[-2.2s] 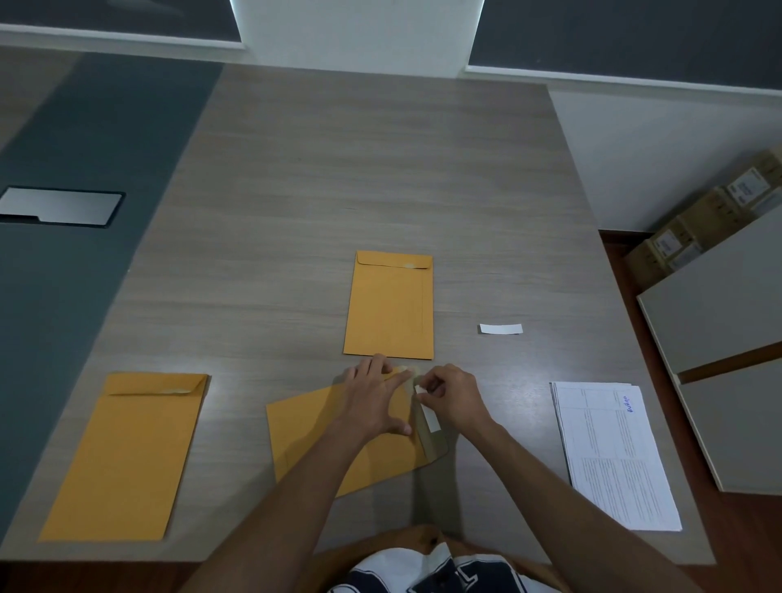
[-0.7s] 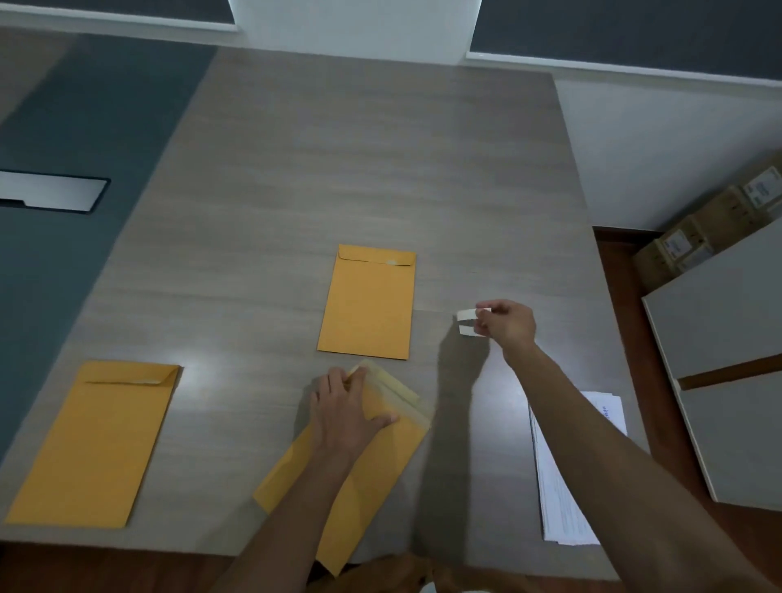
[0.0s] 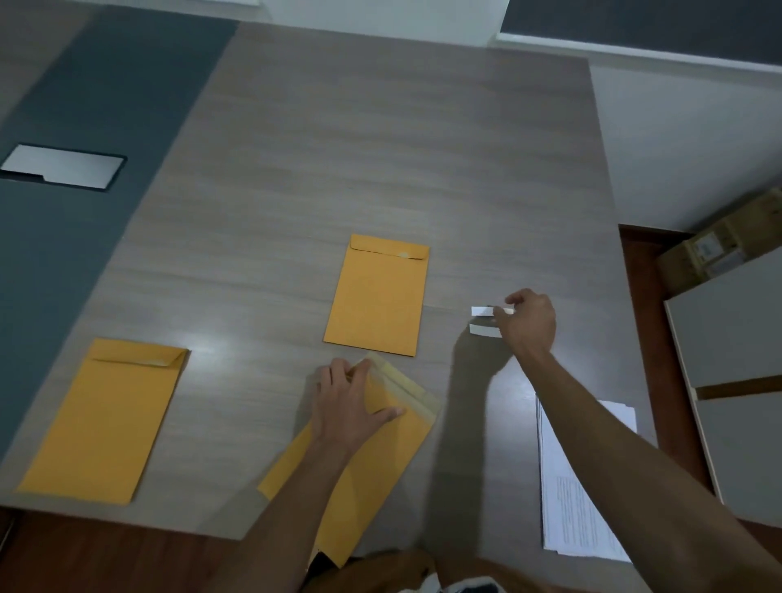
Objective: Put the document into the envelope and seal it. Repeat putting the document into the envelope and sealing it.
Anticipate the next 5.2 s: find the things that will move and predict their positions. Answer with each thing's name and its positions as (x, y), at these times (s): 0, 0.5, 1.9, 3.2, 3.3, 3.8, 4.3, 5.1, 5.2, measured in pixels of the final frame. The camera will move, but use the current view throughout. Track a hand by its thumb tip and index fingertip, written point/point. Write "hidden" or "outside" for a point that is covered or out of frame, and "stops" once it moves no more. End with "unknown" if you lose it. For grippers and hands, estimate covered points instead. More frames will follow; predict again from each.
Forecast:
yellow envelope: (351, 457) (356, 463) (351, 469) (374, 330) (378, 306) (383, 302) (380, 295) stops
yellow envelope: (108, 419) (108, 419) (108, 419) (108, 419) (108, 419) (108, 419) (108, 419) (147, 411) (188, 405)
left hand: (402, 407)/(366, 367) (371, 414)/(356, 352) (362, 439)/(369, 407) (353, 278)/(346, 260) (356, 260)/(350, 243) (365, 250)/(361, 233) (341, 276)/(336, 254) (181, 406)/(159, 385) (206, 412)/(192, 389)
right hand: (496, 309)/(504, 304) (402, 409)/(408, 379) (419, 456)/(419, 444) (399, 290)/(414, 270) (402, 271)/(415, 252) (410, 259)/(416, 243) (381, 272)/(393, 258) (260, 379)/(272, 359) (269, 384)/(278, 364)

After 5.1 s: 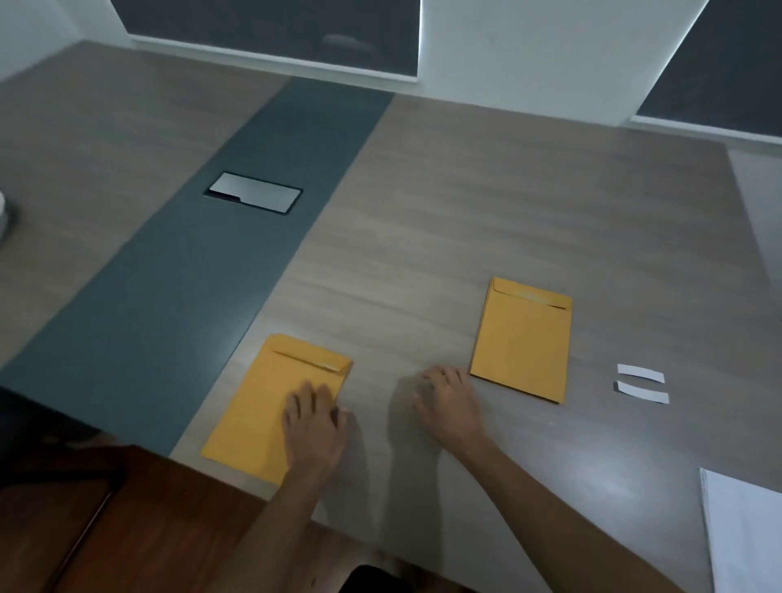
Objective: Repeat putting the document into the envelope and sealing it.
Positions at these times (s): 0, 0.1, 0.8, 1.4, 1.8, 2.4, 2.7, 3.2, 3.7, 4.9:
yellow envelope: (279, 410) (314, 412) (411, 447) (421, 461) (440, 461) (461, 476) stops
printed white paper sheets: (748, 538) (748, 538) (748, 538) (748, 538) (748, 538) (748, 538) (741, 568) (739, 568) (733, 565) (730, 562)
white adhesive backing strip: hidden hidden (493, 421) (505, 435) (533, 449) (565, 457) stops
left hand: (341, 408)/(321, 385) (363, 418)/(347, 394) (452, 482)/(457, 474) (484, 499)/(467, 428) (510, 512)/(497, 438) (678, 558)/(666, 518) outside/(762, 563) (780, 569)/(746, 541) (775, 566)/(748, 542) (755, 553)/(735, 510)
right hand: (418, 396)/(426, 379) (425, 402)/(432, 385) (510, 465)/(513, 460) (522, 477)/(519, 471) (544, 488)/(546, 487) (778, 559)/outside outside outside stops

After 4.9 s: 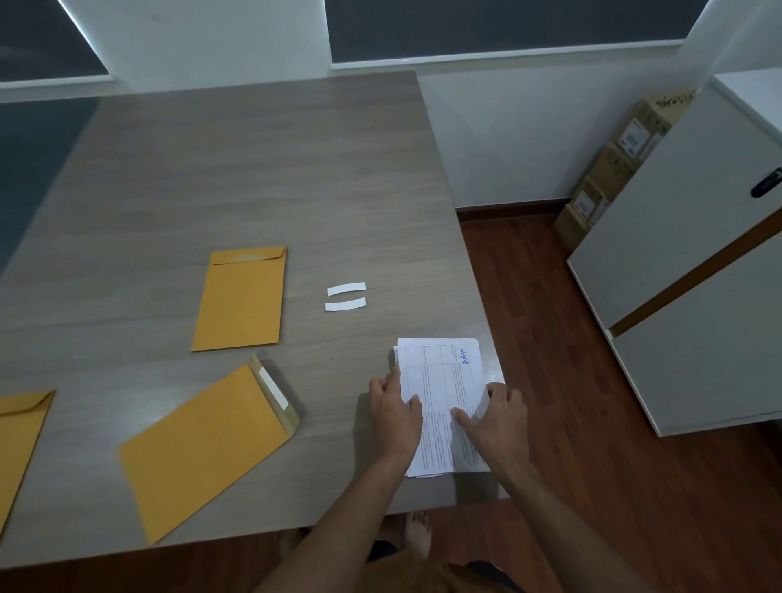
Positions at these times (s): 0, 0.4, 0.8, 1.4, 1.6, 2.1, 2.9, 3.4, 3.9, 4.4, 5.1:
printed white paper sheets: (442, 406) (443, 405) (445, 405) (445, 405) (446, 405) (443, 404) (443, 406) (444, 403) (367, 354) (246, 368) (237, 416)
left hand: (416, 393)/(403, 367) (418, 387)/(405, 369) (419, 390)/(406, 375) (422, 385)/(408, 370) (419, 380)/(409, 372) (415, 379)/(400, 343) (415, 375)/(400, 343) (422, 364)/(415, 358) (324, 343)/(319, 332) (187, 389)/(178, 378) (179, 435)/(182, 416)
right hand: (451, 405)/(488, 385) (451, 405)/(488, 385) (452, 405)/(489, 385) (451, 406)/(488, 386) (452, 407)/(488, 386) (454, 407)/(487, 388) (454, 405)/(487, 387) (454, 404)/(486, 388) (400, 357)/(427, 340) (266, 383)/(276, 364) (238, 428)/(258, 408)

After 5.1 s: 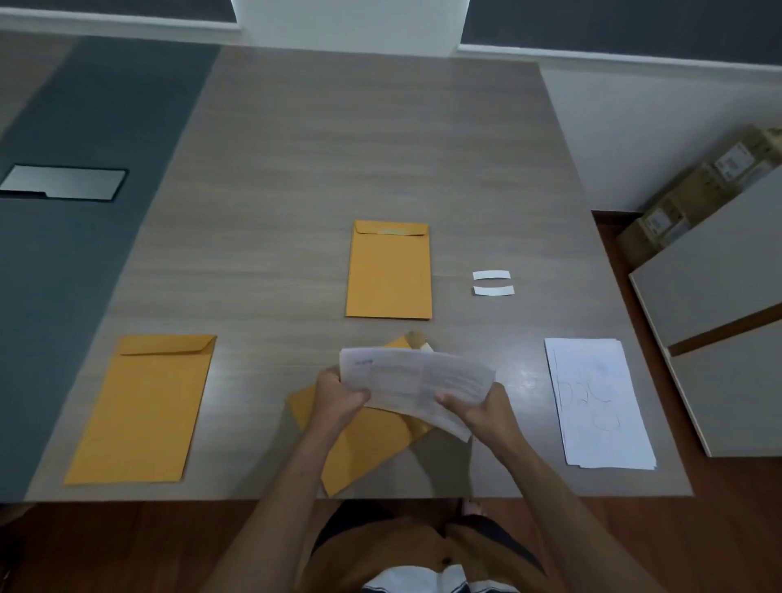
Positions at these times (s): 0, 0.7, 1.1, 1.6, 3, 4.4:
yellow envelope: (364, 422) (367, 403) (365, 403) (360, 403) (397, 391) (385, 400)
printed white paper sheets: (415, 385) (494, 352) (490, 373) (463, 383) (462, 387) hidden
left hand: (362, 395)/(367, 378) (433, 413)/(417, 352) (428, 417)/(424, 350) (425, 437)/(427, 336) (461, 429)/(461, 325) (452, 404)/(440, 340)
right hand: (436, 397)/(449, 380) (517, 359)/(528, 351) (509, 378)/(504, 362) (482, 384)/(482, 371) (461, 380)/(459, 387) (476, 334)/(477, 335)

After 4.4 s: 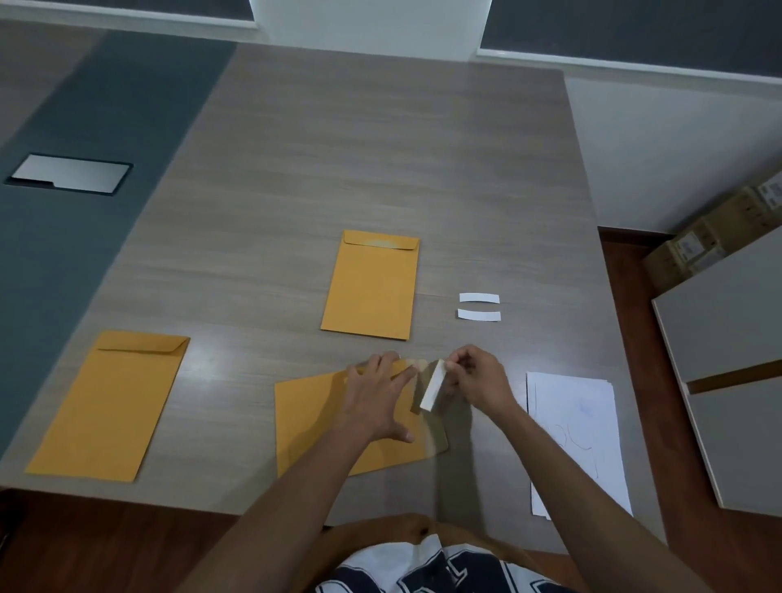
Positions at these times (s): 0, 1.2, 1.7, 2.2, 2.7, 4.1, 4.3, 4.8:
yellow envelope: (352, 419) (360, 407) (375, 436) (379, 447) (377, 446) (380, 448) (377, 447) (372, 418)
white adhesive backing strip: (433, 385) (476, 280) stops
left hand: (416, 435)/(412, 364) (424, 408)/(404, 342) (412, 388)/(390, 347) (371, 408)/(381, 380) (367, 410)/(372, 370) (380, 398)/(374, 369) (383, 399)/(381, 362) (362, 358)/(360, 341)
right hand: (449, 362)/(450, 364) (498, 278)/(500, 275) (423, 396)/(441, 366) (414, 417)/(421, 398) (404, 407)/(404, 393) (438, 428)/(434, 415) (432, 413)/(439, 396) (410, 367)/(422, 354)

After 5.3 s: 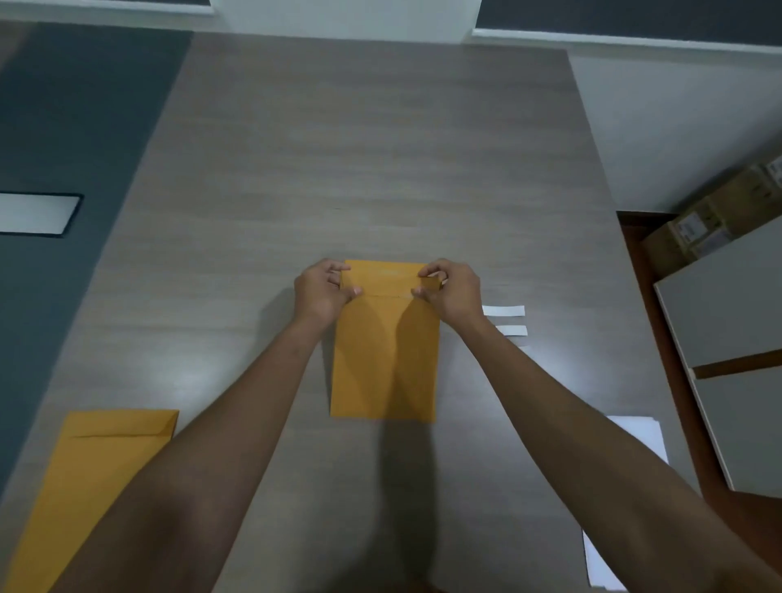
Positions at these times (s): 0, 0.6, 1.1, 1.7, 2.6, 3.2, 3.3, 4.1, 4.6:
yellow envelope: (386, 339) (383, 323) stops
yellow envelope: (79, 489) (79, 489) (79, 489) (79, 489) (207, 488) (341, 499) (339, 501) (360, 511) (360, 511)
left hand: (360, 289)/(349, 273) (357, 274)/(350, 250) (395, 317)/(372, 274) (352, 324)/(338, 289) (252, 511)/(243, 477) (380, 545)/(365, 516) (394, 541)/(380, 496) (557, 503)/(541, 456) (622, 473)/(605, 408)
right hand: (412, 291)/(419, 278) (414, 273)/(414, 265) (397, 294)/(398, 269) (384, 304)/(378, 286) (309, 475)/(325, 446) (439, 523)/(448, 500) (439, 523)/(450, 497) (602, 495)/(618, 476) (651, 533)/(683, 512)

